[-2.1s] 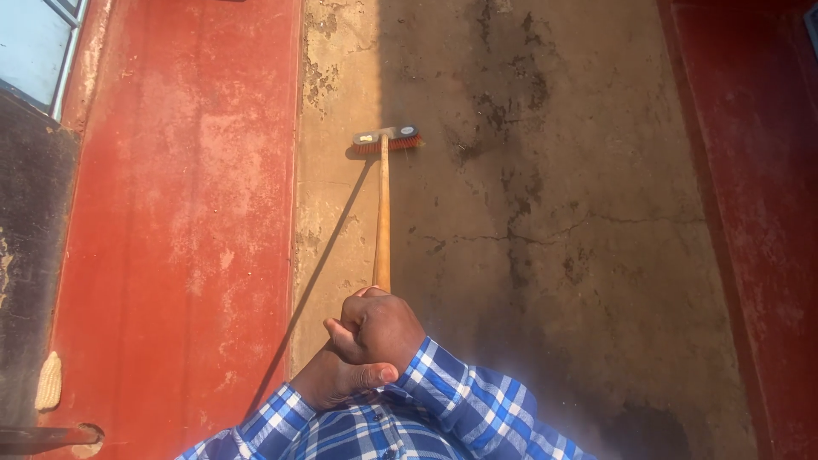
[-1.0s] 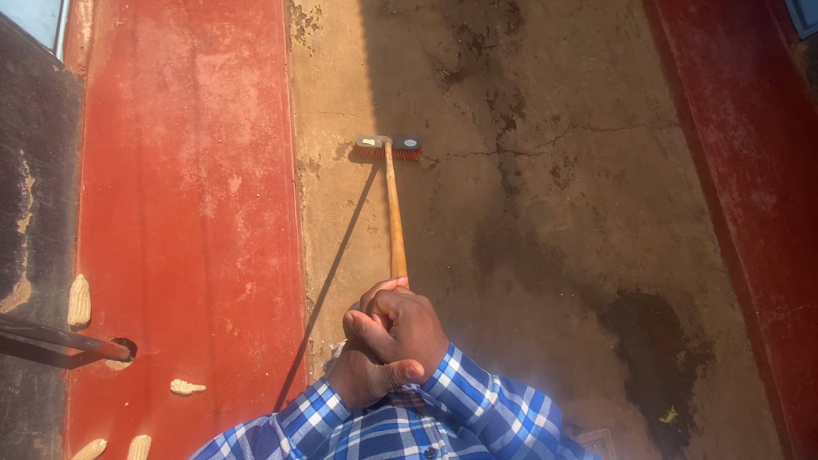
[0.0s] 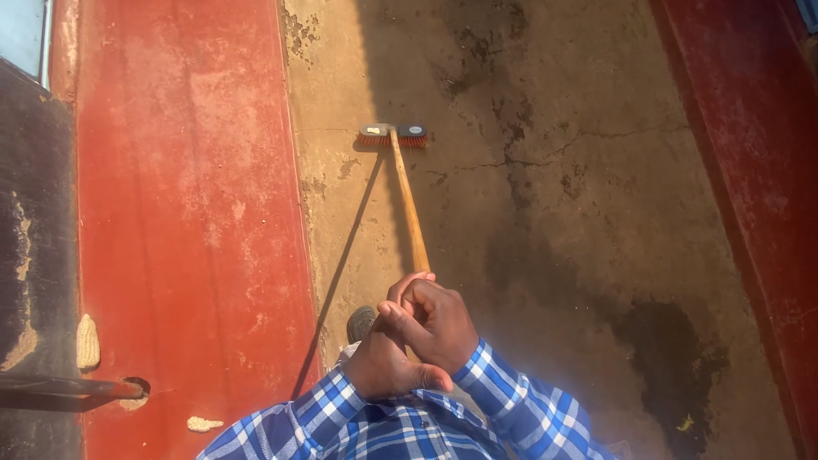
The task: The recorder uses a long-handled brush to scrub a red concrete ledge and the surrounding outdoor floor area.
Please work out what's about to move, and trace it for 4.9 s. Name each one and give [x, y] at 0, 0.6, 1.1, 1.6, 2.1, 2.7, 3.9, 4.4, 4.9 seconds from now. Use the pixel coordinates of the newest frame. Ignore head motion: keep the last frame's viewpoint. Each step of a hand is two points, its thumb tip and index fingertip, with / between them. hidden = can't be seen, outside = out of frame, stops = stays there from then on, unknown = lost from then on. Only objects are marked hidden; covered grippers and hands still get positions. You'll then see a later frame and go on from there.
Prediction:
wooden-handled broom with red bristles: [408, 199] [420, 53] outside outside outside outside outside outside [547, 68]
left hand: [440, 383]/[423, 275] [461, 179]/[437, 140] [483, 31]/[459, 40] outside outside outside outside outside/[452, 5] [582, 183]/[546, 150]
right hand: [381, 313]/[408, 324] [398, 141]/[420, 161] [426, 28]/[446, 48] outside outside outside outside outside/[435, 9] [508, 168]/[528, 178]

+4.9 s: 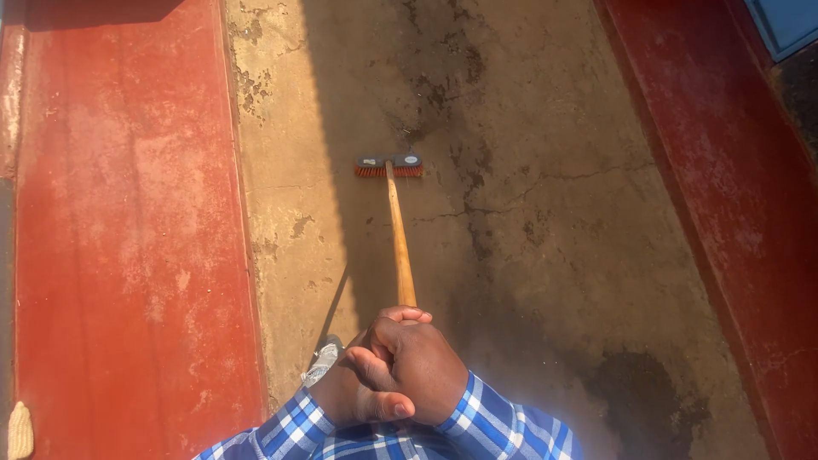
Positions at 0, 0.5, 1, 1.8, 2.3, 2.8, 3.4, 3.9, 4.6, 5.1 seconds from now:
wooden-handled broom with red bristles: [399, 234] [430, 367] [455, 365] [508, 183] [472, 76] [454, 10] outside outside outside outside
left hand: [403, 417]/[414, 312] outside/[424, 421] outside [538, 275]/[525, 276] [498, 184]/[486, 183] [485, 105]/[472, 102] [490, 83]/[467, 79] [516, 37]/[495, 42] outside outside
right hand: [349, 361]/[379, 364] outside outside [517, 299]/[541, 308] [471, 172]/[490, 184] [455, 72]/[469, 90] [441, 68]/[457, 80] [478, 13]/[491, 25] outside outside

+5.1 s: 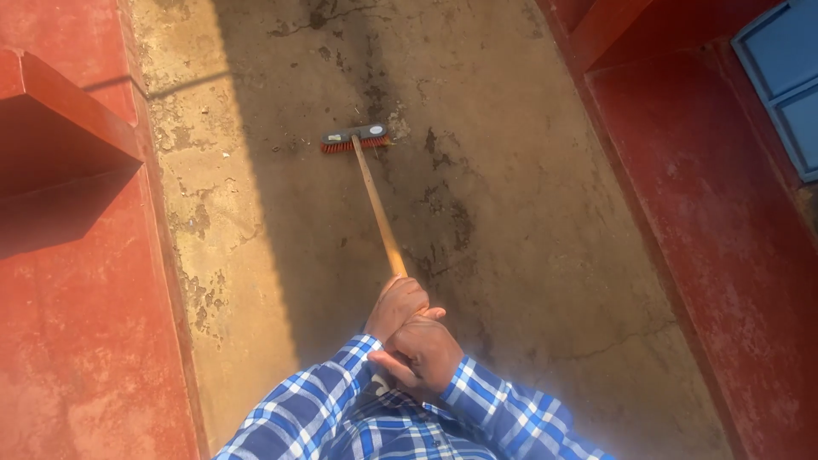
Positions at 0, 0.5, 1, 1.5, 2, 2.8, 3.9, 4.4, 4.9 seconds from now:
wooden-handled broom with red bristles: [377, 207] [374, 169] [484, 307] [583, 459] outside outside outside outside outside
left hand: [443, 317]/[417, 321] [429, 251]/[407, 257] [544, 404]/[525, 419] outside outside outside outside outside outside
right hand: [374, 370]/[395, 366] [362, 303]/[380, 297] [496, 459]/[505, 449] outside outside outside outside outside outside

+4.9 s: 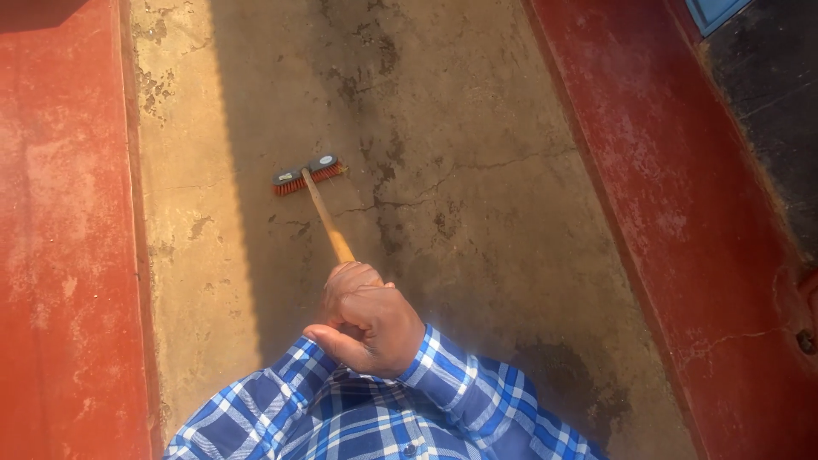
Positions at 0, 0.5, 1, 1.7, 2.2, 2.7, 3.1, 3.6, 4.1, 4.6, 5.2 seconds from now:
wooden-handled broom with red bristles: [326, 218] [238, 282] [201, 405] [282, 310] [338, 207] [341, 127] [317, 47] outside outside outside outside
left hand: [385, 306]/[377, 294] [288, 372]/[268, 375] outside [327, 434]/[304, 428] [388, 326]/[357, 324] [383, 234]/[364, 232] [358, 159]/[348, 154] [348, 74]/[333, 70] [366, 27]/[366, 47] outside/[375, 1] outside
right hand: [308, 338]/[343, 340] [173, 437]/[210, 431] outside outside [297, 354]/[315, 348] [312, 242]/[324, 240] [285, 133]/[297, 132] [272, 35]/[286, 36] outside outside outside

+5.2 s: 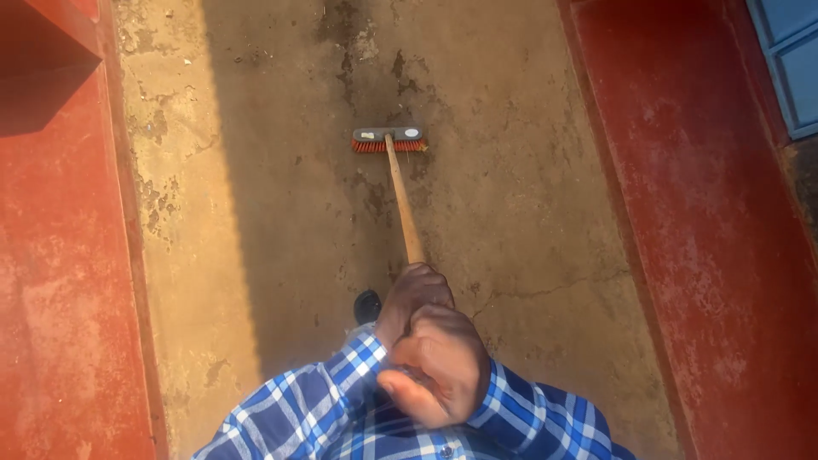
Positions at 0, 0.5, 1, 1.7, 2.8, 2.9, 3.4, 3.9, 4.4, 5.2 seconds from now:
wooden-handled broom with red bristles: [403, 201] [422, 126] [465, 66] [466, 7] outside outside outside outside outside [101, 200]
left hand: [448, 329]/[438, 321] [465, 245]/[452, 240] [498, 176]/[487, 187] [502, 131]/[489, 129] [420, 25]/[412, 29] [409, 8]/[401, 10] outside [365, 13]/[362, 13] [311, 105]/[307, 111] [196, 325]/[192, 324]
right hand: [385, 380]/[401, 362] [415, 267]/[423, 254] [467, 190]/[473, 190] [488, 111]/[483, 111] outside outside/[373, 2] outside outside [225, 67]/[233, 67] [47, 370]/[64, 358]

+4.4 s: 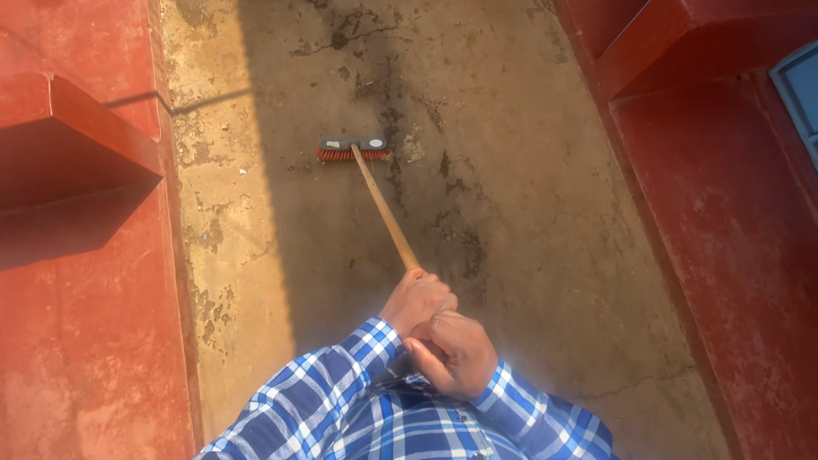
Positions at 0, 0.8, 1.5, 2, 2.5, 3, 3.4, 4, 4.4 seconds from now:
wooden-handled broom with red bristles: [383, 208] outside outside outside outside outside outside outside outside
left hand: [450, 321]/[443, 323] outside outside outside outside outside outside outside outside
right hand: [409, 350]/[414, 343] outside outside outside outside outside outside outside outside

